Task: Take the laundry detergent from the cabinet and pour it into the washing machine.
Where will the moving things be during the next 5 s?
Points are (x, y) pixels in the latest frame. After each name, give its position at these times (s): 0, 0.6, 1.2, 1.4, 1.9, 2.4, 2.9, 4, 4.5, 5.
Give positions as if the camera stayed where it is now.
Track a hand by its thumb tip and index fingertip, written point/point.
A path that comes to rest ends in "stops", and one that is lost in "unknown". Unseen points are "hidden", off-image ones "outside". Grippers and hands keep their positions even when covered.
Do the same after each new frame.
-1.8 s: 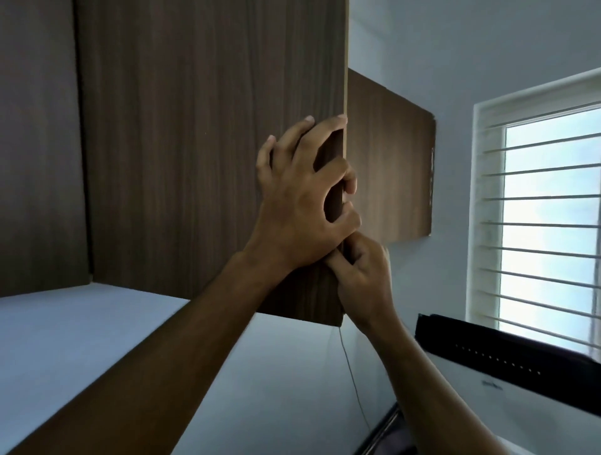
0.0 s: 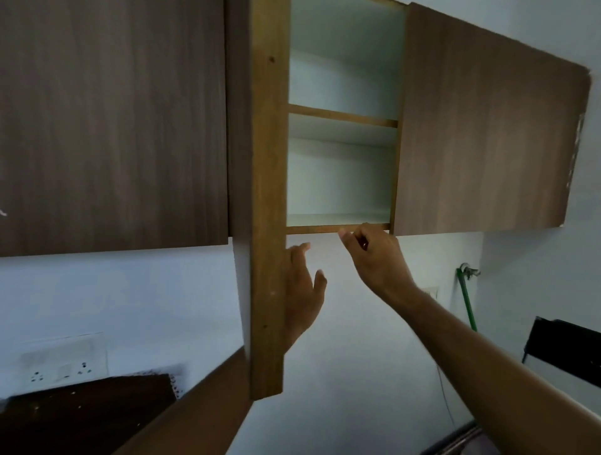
colorful Ghadi detergent bag: hidden (252, 183) (252, 183) (252, 183) (253, 182) (273, 181) (282, 182) (571, 327) outside outside
left hand: (322, 267)/(308, 242) (310, 226)/(299, 209) (280, 206)/(270, 187) (268, 205)/(250, 185) (260, 192)/(240, 189) (262, 193)/(266, 194) (273, 181)/(248, 182) (578, 387)/(548, 347) outside (589, 413)/(571, 421)
right hand: (345, 228)/(354, 251) (329, 218)/(337, 229) (273, 207)/(276, 192) (259, 202)/(260, 202) (257, 202)/(254, 199) (257, 208)/(270, 198) (280, 217)/(278, 202) outside/(585, 376) outside outside

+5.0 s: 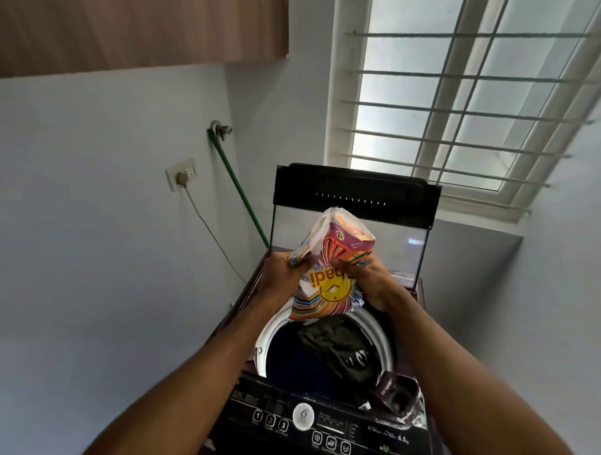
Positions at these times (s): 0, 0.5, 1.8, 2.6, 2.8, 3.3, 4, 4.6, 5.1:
colorful Ghadi detergent bag: (331, 265) (360, 279) (473, 384) (486, 424) (485, 428) (482, 425) (481, 418) (485, 409) (485, 410)
left hand: (318, 257)/(307, 268) (354, 248)/(344, 275) (470, 342)/(445, 334) (434, 377)/(437, 365) (429, 384)/(431, 370) stops
right hand: (331, 264)/(330, 260) (363, 277)/(370, 275) (494, 405)/(495, 394) (513, 451)/(531, 446) (511, 453)/(530, 450) (508, 445)/(536, 444) (509, 435)/(542, 437) (514, 428)/(546, 430) (514, 429)/(548, 431)

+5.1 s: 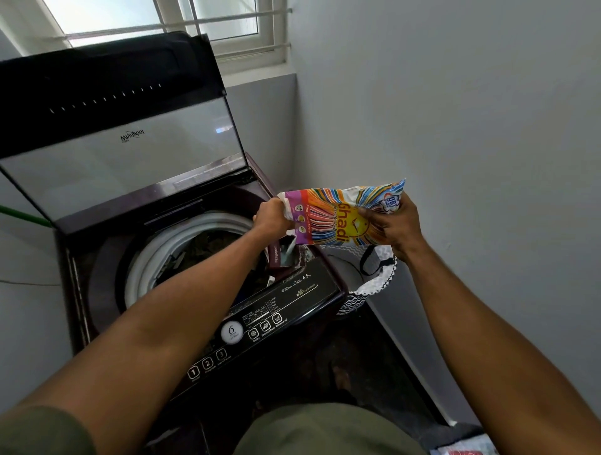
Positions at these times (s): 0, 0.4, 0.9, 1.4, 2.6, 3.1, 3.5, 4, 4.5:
colorful Ghadi detergent bag: (340, 215) (340, 214) (343, 211) (342, 210) (340, 209) (341, 206) (354, 210) (331, 195) (309, 195)
left hand: (302, 225)/(294, 216) (303, 224)/(295, 214) (303, 218)/(296, 211) (302, 214)/(291, 210) (301, 220)/(292, 210) (304, 218)/(295, 210) (311, 210)/(308, 195) (316, 160)/(322, 147) (306, 161)/(317, 156)
right hand: (359, 212)/(372, 199) (359, 211)/(373, 198) (362, 209)/(375, 197) (361, 208)/(375, 195) (358, 206)/(371, 191) (360, 204)/(371, 191) (374, 213)/(383, 204) (342, 210)/(334, 214) (308, 194)/(340, 174)

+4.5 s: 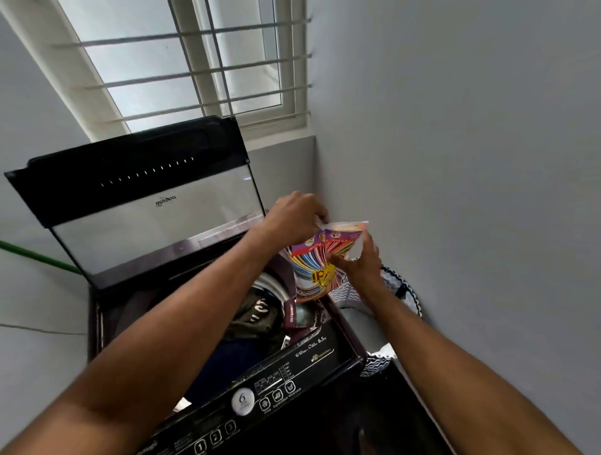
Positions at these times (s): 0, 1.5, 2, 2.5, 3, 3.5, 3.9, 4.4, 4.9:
colorful Ghadi detergent bag: (323, 257) (323, 251) (313, 249) (170, 144) hidden hidden hidden hidden hidden
left hand: (318, 227)/(329, 222) (309, 241)/(307, 244) (295, 240)/(295, 241) (116, 128)/(117, 133) unknown
right hand: (323, 255)/(354, 233) (331, 282)/(321, 260) (327, 270)/(322, 266) (211, 202)/(193, 172) unknown

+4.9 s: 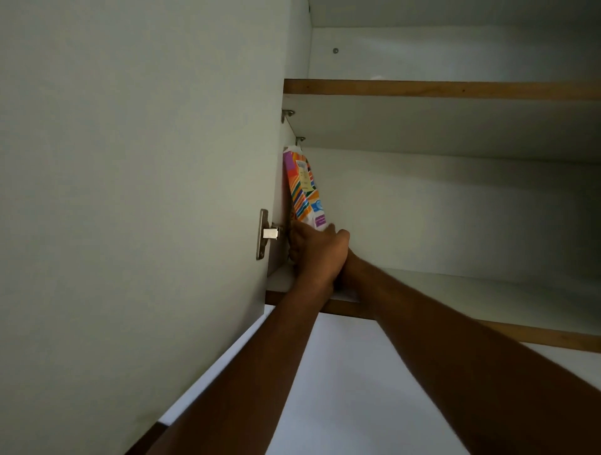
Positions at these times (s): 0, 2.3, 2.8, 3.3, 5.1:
brown wooden cabinet door: (139, 188) hidden hidden outside (392, 168)

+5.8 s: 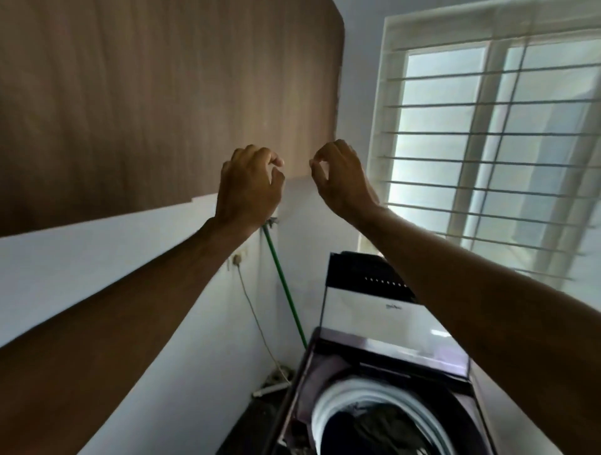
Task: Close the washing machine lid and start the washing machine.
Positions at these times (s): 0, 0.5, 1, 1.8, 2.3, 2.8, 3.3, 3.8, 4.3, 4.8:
glass washing machine lid: (394, 303) (394, 303) (394, 303) (395, 301) (395, 302) (396, 306) (397, 311) (396, 322) (393, 371) (388, 411)
left hand: (275, 166)/(276, 163) (373, 207)/(374, 213) (396, 250)/(398, 246) (395, 264)/(391, 249) (399, 260)/(391, 259) (402, 267)/(392, 263) (402, 274)/(391, 277) (401, 298)/(390, 298) (391, 393)/(379, 378) outside/(377, 443)
right hand: (314, 161)/(317, 164) (410, 211)/(412, 213) (432, 248)/(426, 242) (405, 260)/(410, 251) (400, 262)/(404, 261) (407, 267)/(407, 268) (409, 278)/(408, 281) (410, 301)/(408, 305) (407, 391)/(405, 388) outside

